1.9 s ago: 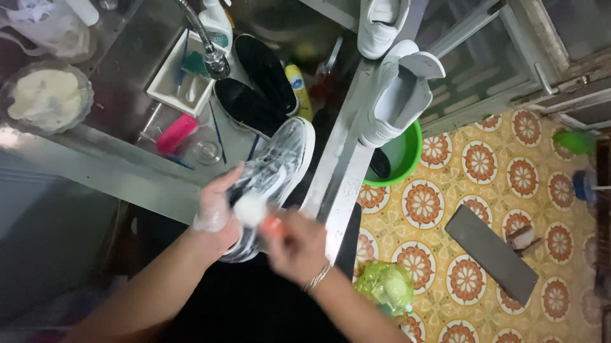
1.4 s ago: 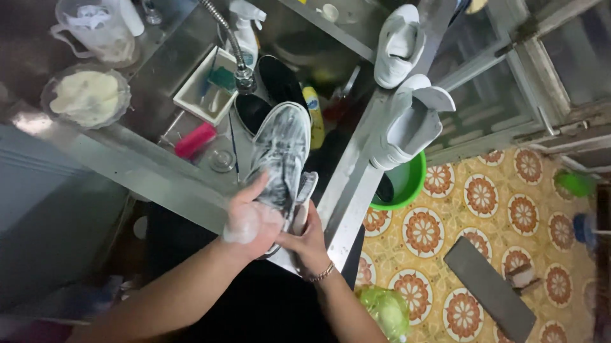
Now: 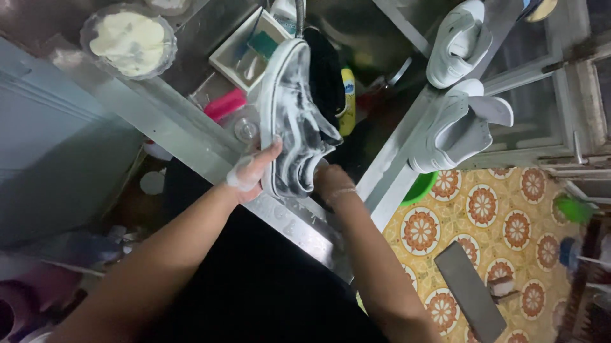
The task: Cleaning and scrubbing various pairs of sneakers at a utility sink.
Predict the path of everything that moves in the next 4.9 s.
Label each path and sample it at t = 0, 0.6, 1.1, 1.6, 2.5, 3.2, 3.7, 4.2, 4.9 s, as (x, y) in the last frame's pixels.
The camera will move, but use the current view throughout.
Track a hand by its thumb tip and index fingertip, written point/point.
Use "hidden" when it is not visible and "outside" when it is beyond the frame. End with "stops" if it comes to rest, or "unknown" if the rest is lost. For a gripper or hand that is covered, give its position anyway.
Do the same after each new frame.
black sneaker with white side stripe: (294, 122) (328, 140) (329, 139) (325, 138) (335, 135) (336, 130) (330, 141) (283, 113) (282, 134)
orange-handled white brush: hidden (361, 188) (339, 201) (355, 184) (336, 207) (354, 186) (364, 175) (389, 197) (293, 134)
black insole: hidden hidden hidden hidden hidden hidden (341, 179) (341, 168) (239, 118)
left hand: (277, 140)/(283, 130) (320, 157)/(325, 139) (315, 159)/(320, 139) (314, 156)/(321, 142) (319, 157)/(324, 139) (316, 150)/(322, 139) (319, 141)/(323, 136) (281, 105)/(266, 119) (244, 135)/(235, 125)
right hand: (316, 179)/(318, 177) (349, 188)/(357, 183) (329, 208)/(334, 200) (341, 188)/(345, 185) (334, 210)/(327, 211) (322, 184)/(333, 168) (337, 173)/(341, 173) (359, 204)/(363, 200) (310, 142)/(304, 146)

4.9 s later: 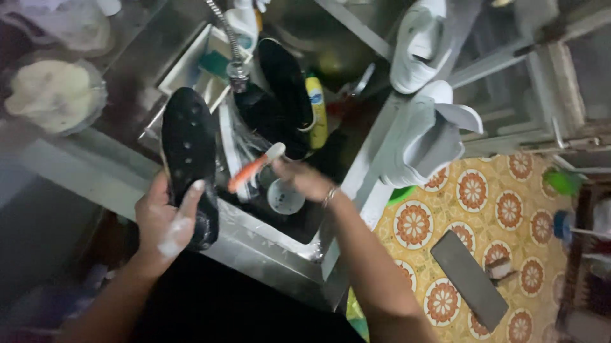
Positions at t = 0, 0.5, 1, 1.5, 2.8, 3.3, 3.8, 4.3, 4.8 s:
orange-handled white brush: (256, 167) (236, 136) stops
black insole: (190, 164) (202, 163) (204, 158) (203, 165) (310, 249) stops
black scrubbing brush: hidden hidden hidden (285, 193) (338, 238) (359, 222) (338, 236) (326, 246) (321, 255)
left hand: (198, 183)/(188, 172) (192, 179)/(177, 158) (196, 174)/(181, 154) (194, 176)/(179, 153) (300, 281)/(296, 228) (302, 280)/(294, 231) (301, 283)/(288, 213) (303, 279)/(287, 212) (303, 277)/(287, 214)
right hand: (279, 167)/(275, 169) (319, 170)/(316, 150) (328, 161)/(327, 142) (296, 190)/(298, 185) (355, 270)/(351, 250) (365, 252)/(361, 235) (351, 255)/(349, 236) (348, 263)/(346, 246) (345, 273)/(343, 256)

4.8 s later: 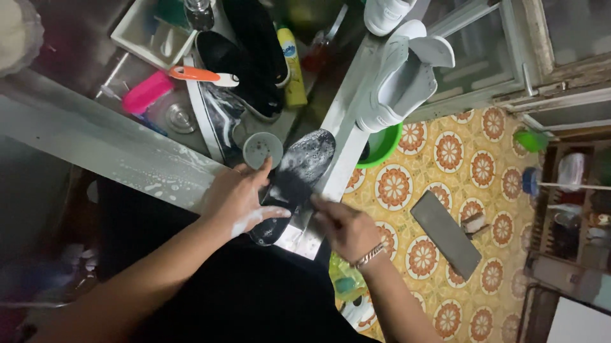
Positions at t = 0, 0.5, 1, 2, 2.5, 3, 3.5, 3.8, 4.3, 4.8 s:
black insole: (293, 187) (293, 186) (285, 191) (298, 173) (293, 169) (294, 169) (305, 175) (306, 175) (304, 176) (305, 181)
black scrubbing brush: (302, 192) (303, 188) (324, 178) (313, 204) (293, 226) (299, 209) (316, 205) (319, 201) (304, 202) (316, 180)
left hand: (285, 216)/(266, 156) (282, 217)/(269, 149) (259, 254)/(273, 178) (275, 249)/(290, 177) (273, 247)/(281, 174) (275, 244)/(285, 171) (271, 248)/(297, 177) (264, 244)/(289, 178) (260, 244)/(278, 206) (266, 238)/(289, 208)
right hand: (327, 208)/(324, 192) (322, 213)/(322, 196) (332, 204)/(335, 187) (326, 229)/(323, 215) (323, 243)/(318, 228) (320, 238)/(319, 226) (331, 230)/(325, 214) (330, 225)/(326, 209) (336, 225)/(331, 219) (339, 202)/(335, 188)

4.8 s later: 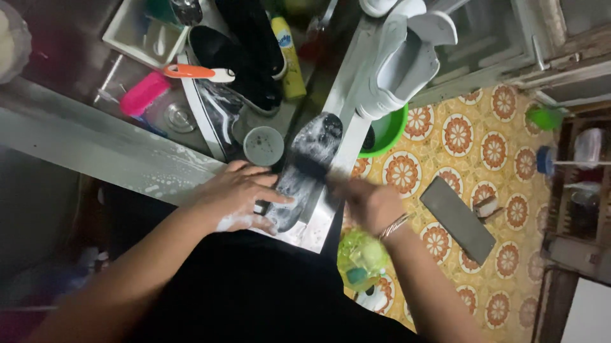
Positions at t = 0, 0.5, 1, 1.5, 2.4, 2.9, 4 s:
black scrubbing brush: (316, 171) (339, 148) (312, 169) (311, 155) (309, 160) (342, 132) (339, 151)
right hand: (340, 191)/(335, 177) (351, 177)/(345, 168) (334, 188)/(331, 171) (334, 172)/(331, 155) (336, 177)/(333, 160) (347, 167)/(344, 155) (342, 182)/(340, 166)

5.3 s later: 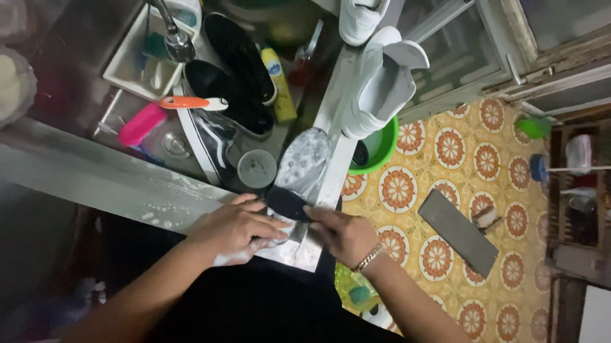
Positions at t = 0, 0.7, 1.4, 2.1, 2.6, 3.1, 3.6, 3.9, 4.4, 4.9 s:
black scrubbing brush: (293, 207) (326, 174) (293, 211) (313, 174) (297, 178) (327, 147) (331, 150) (339, 148) (308, 176) (301, 189)
right hand: (322, 222)/(316, 204) (332, 206)/(330, 190) (327, 215)/(320, 206) (334, 192)/(329, 181) (320, 190)/(320, 178) (333, 174)/(330, 161) (331, 174)/(331, 159) (339, 177)/(339, 163) (332, 193)/(329, 177) (331, 200)/(322, 185)

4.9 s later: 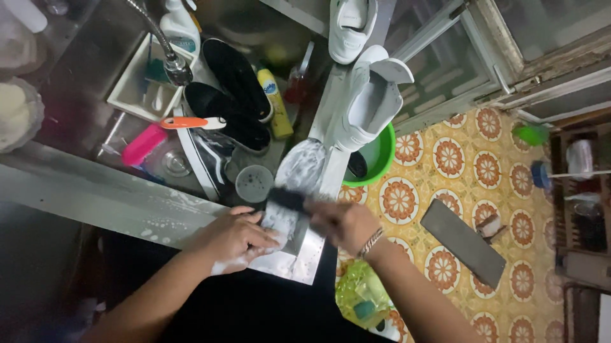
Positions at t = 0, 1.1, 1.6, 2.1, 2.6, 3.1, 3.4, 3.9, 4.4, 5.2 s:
black scrubbing brush: (293, 201) (308, 181) (310, 170) (292, 183) (313, 158) (328, 151) (331, 152) (300, 179) (300, 179) (300, 195)
right hand: (323, 210)/(314, 196) (322, 213)/(321, 196) (322, 188)/(321, 175) (314, 197)/(312, 183) (321, 185)/(320, 170) (327, 174)/(326, 162) (327, 178)/(327, 164) (319, 195)/(316, 182) (318, 200)/(316, 186) (319, 214)/(316, 202)

